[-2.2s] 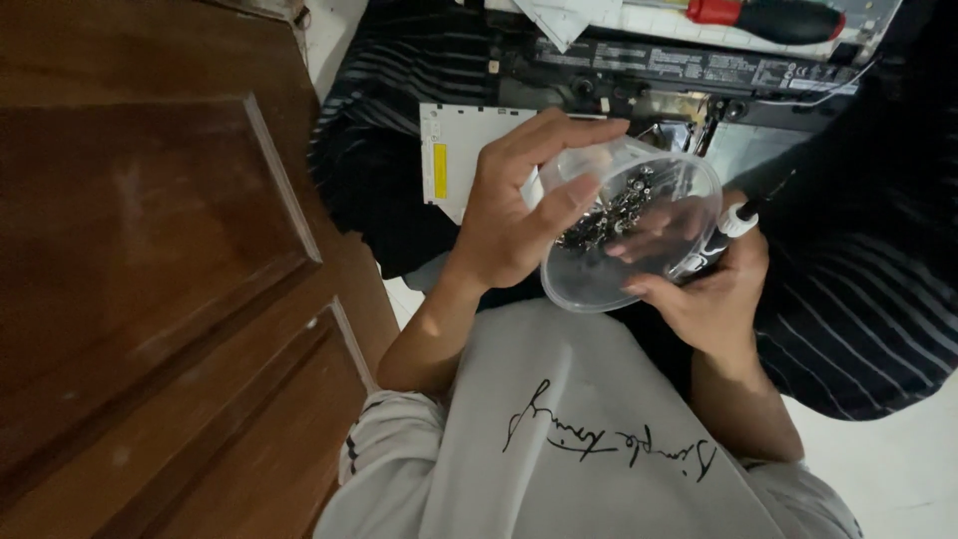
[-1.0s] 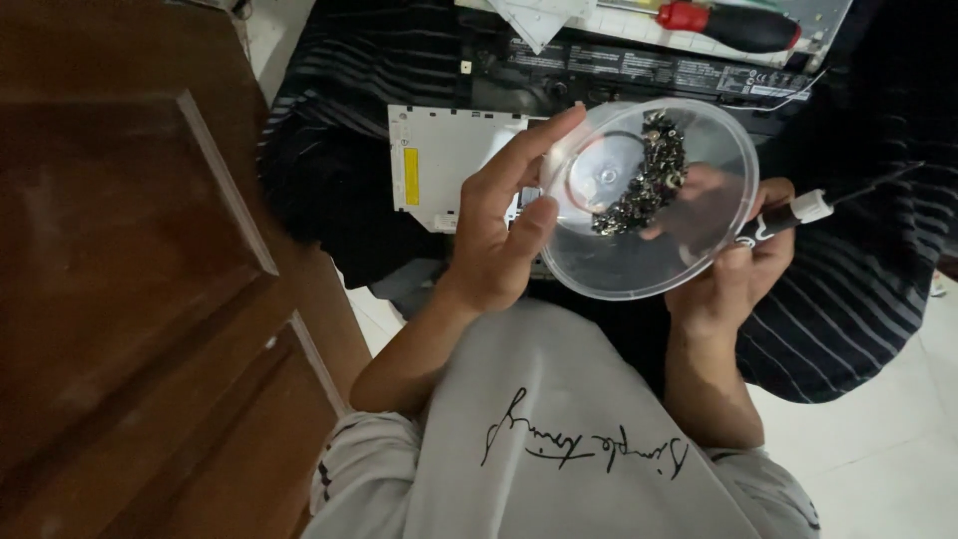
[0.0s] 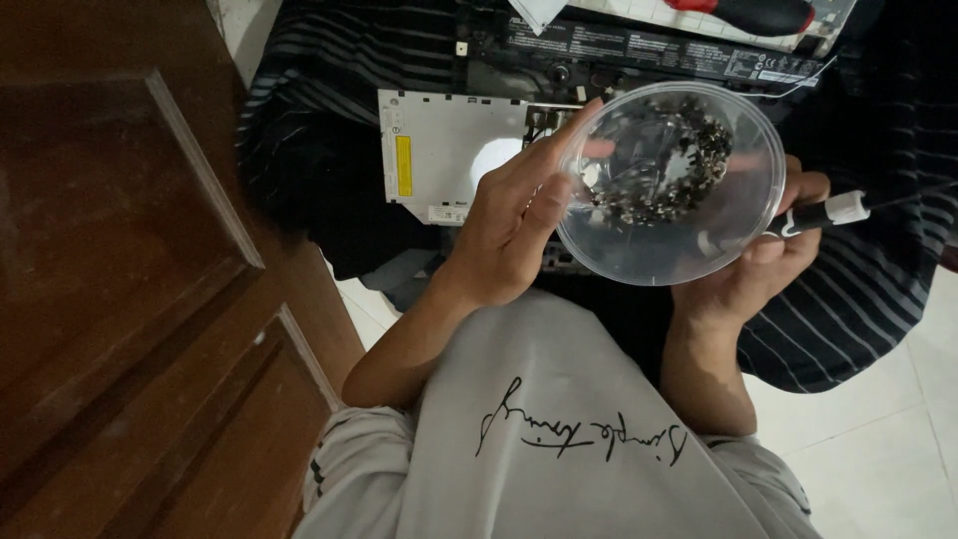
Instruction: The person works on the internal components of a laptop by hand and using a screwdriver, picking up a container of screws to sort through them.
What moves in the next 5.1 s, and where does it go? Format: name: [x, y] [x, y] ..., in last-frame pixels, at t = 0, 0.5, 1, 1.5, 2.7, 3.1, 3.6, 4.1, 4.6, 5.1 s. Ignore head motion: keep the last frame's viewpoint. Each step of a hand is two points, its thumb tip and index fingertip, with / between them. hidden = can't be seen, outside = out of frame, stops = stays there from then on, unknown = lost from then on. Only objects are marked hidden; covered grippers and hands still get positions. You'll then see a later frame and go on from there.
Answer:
clear plastic container of screws: [669, 181] [672, 179] [666, 179] [661, 178] [616, 181] [591, 186] [586, 189] [630, 148] [659, 145] [661, 147]
black and white screwdriver: [817, 216] [816, 206] [808, 204] [805, 201] [750, 199] [720, 203] [712, 202] [745, 188] [774, 204] [780, 206]
left hand: [559, 184]/[591, 106] [567, 192]/[590, 109] [561, 191]/[587, 110] [556, 196]/[574, 108] [522, 172]/[549, 112] [507, 147]/[532, 165] [503, 152]/[529, 169] [490, 182]/[523, 76] [518, 183]/[517, 111] [512, 194]/[513, 135]
right hand: [763, 242]/[770, 205] [772, 234]/[771, 175] [765, 234]/[777, 174] [752, 225]/[769, 170] [697, 224]/[709, 195] [662, 230]/[682, 211] [660, 235]/[677, 210] [684, 217]/[676, 166] [703, 224]/[710, 172] [707, 225]/[713, 182]

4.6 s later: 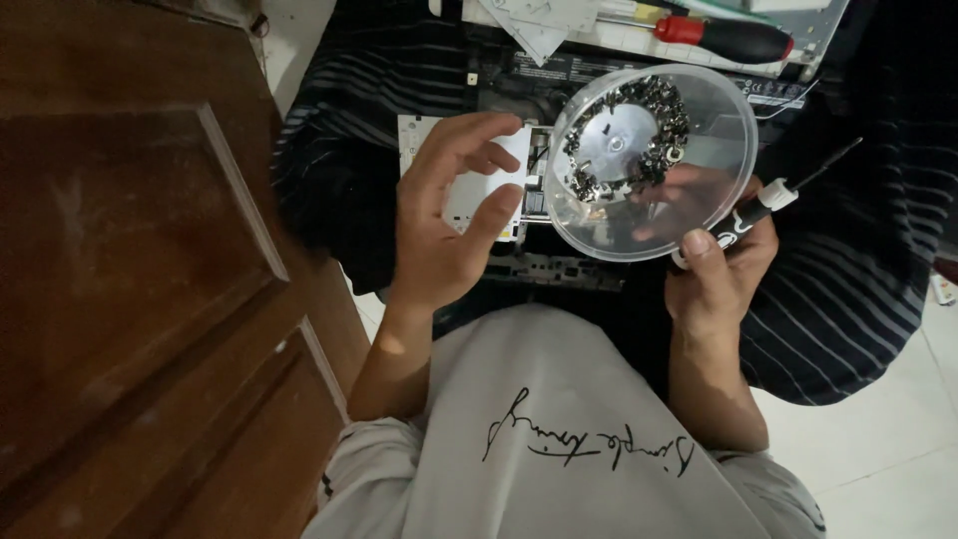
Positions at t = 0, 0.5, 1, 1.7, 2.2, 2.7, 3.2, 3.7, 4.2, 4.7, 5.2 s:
clear plastic container of screws: [648, 160] [649, 161] [644, 165] [645, 167] [644, 166] [645, 166] [645, 165] [631, 165] [613, 163] [628, 173] [633, 179]
black and white screwdriver: [754, 211] [759, 212] [758, 214] [759, 216] [761, 218] [762, 217] [762, 217] [752, 212] [768, 236] [679, 273] [650, 289]
left hand: [515, 187]/[515, 127] [510, 196]/[510, 147] [513, 214]/[518, 170] [530, 240]/[531, 208] [529, 242]/[531, 210] [529, 243]/[531, 212] [536, 239]/[535, 209] [551, 228]/[538, 122] [545, 219]/[517, 126] [557, 228]/[534, 135] [561, 240]/[541, 141]
right hand: [689, 229]/[697, 184] [692, 229]/[700, 192] [690, 232]/[702, 199] [689, 234]/[709, 216] [685, 239]/[708, 201] [684, 239]/[707, 208] [683, 238]/[710, 207] [679, 229]/[708, 218] [716, 252]/[780, 241] [669, 295]/[707, 270] [631, 311]/[674, 282]

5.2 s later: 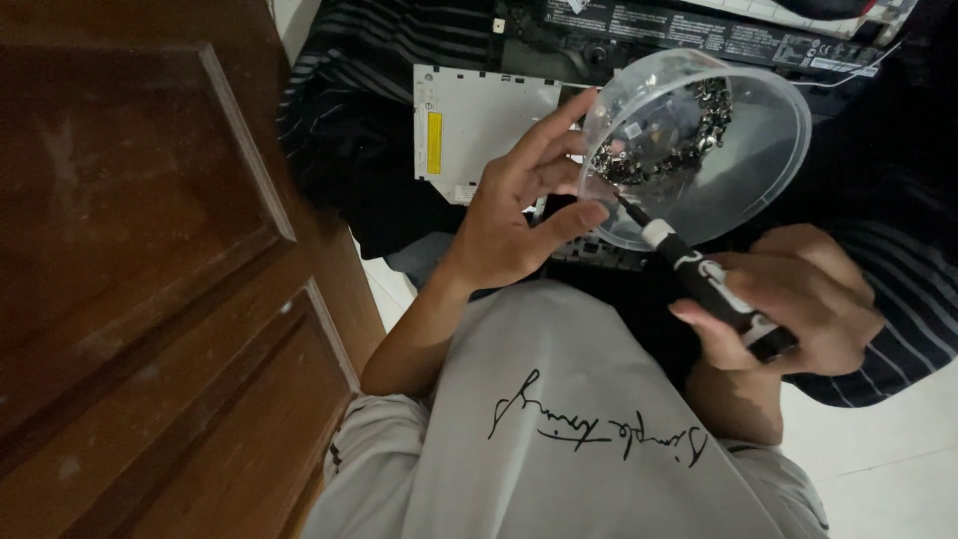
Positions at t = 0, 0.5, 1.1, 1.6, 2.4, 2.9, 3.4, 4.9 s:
clear plastic container of screws: [692, 147] [698, 153] [696, 156] [695, 153] [718, 164] [876, 100] outside hidden
black and white screwdriver: [696, 273] [671, 272] [669, 267] [671, 272] [824, 248] outside outside outside
left hand: [602, 212]/[588, 98] [605, 220]/[590, 103] [606, 222]/[591, 103] [603, 221]/[586, 103] [607, 195]/[600, 107] [699, 104]/[691, 27] outside outside
right hand: [672, 295]/[724, 266] [647, 299]/[691, 280] [644, 297]/[690, 277] [649, 296]/[690, 282] [857, 272]/[893, 242] outside outside outside

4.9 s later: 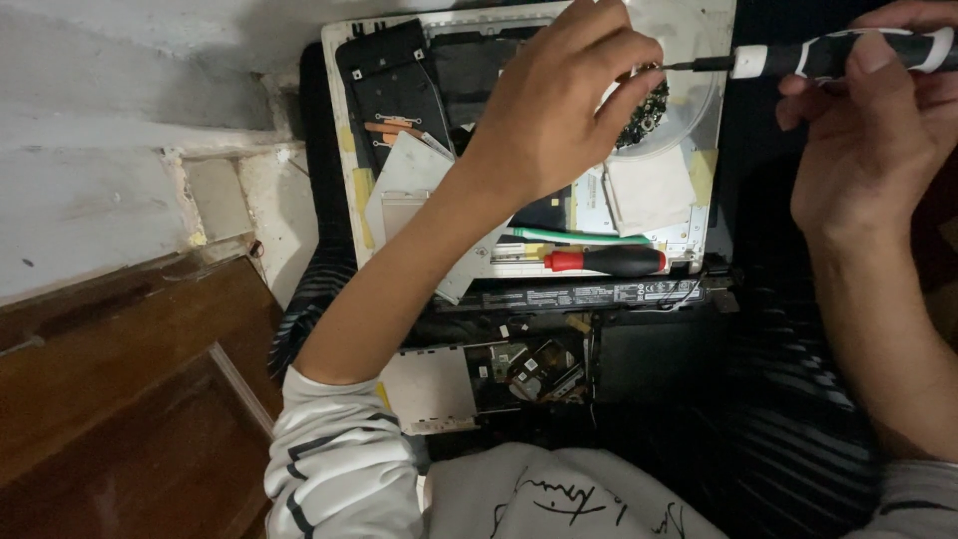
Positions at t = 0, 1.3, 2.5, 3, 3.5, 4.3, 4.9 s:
black and white screwdriver: [816, 57] [841, 55] [823, 380] [663, 418] [639, 411] [616, 400] [623, 384]
left hand: [655, 74]/[649, 64] [652, 83]/[652, 36] [620, 277]/[637, 250] [558, 304]/[565, 286] [540, 344]/[537, 350] [533, 350]/[537, 343] [544, 341]/[555, 331]
right hand: [865, 51]/[870, 29] [886, 44]/[890, 35] [810, 416]/[902, 396] [656, 438]/[687, 430] [646, 434]/[660, 408] [608, 418]/[639, 399] [627, 400]/[646, 375]

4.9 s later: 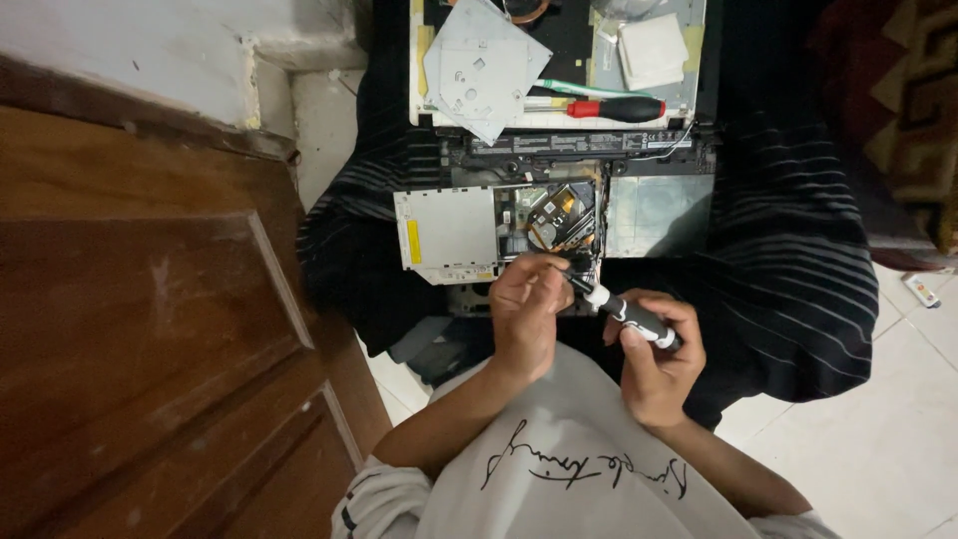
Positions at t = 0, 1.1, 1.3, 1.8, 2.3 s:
black and white screwdriver: [626, 314] [673, 292] [658, 294] [679, 284] [671, 295]
tiny metal screw: hidden hidden hidden [604, 236] [592, 256]
left hand: [558, 270]/[567, 265] [580, 264]/[589, 235] [580, 267]/[583, 235] [571, 257]/[576, 232] [578, 259]/[585, 246]
right hand: [630, 327]/[646, 306] [673, 311]/[698, 296] [662, 313]/[686, 293] [691, 305]/[711, 288] [690, 308]/[700, 293]

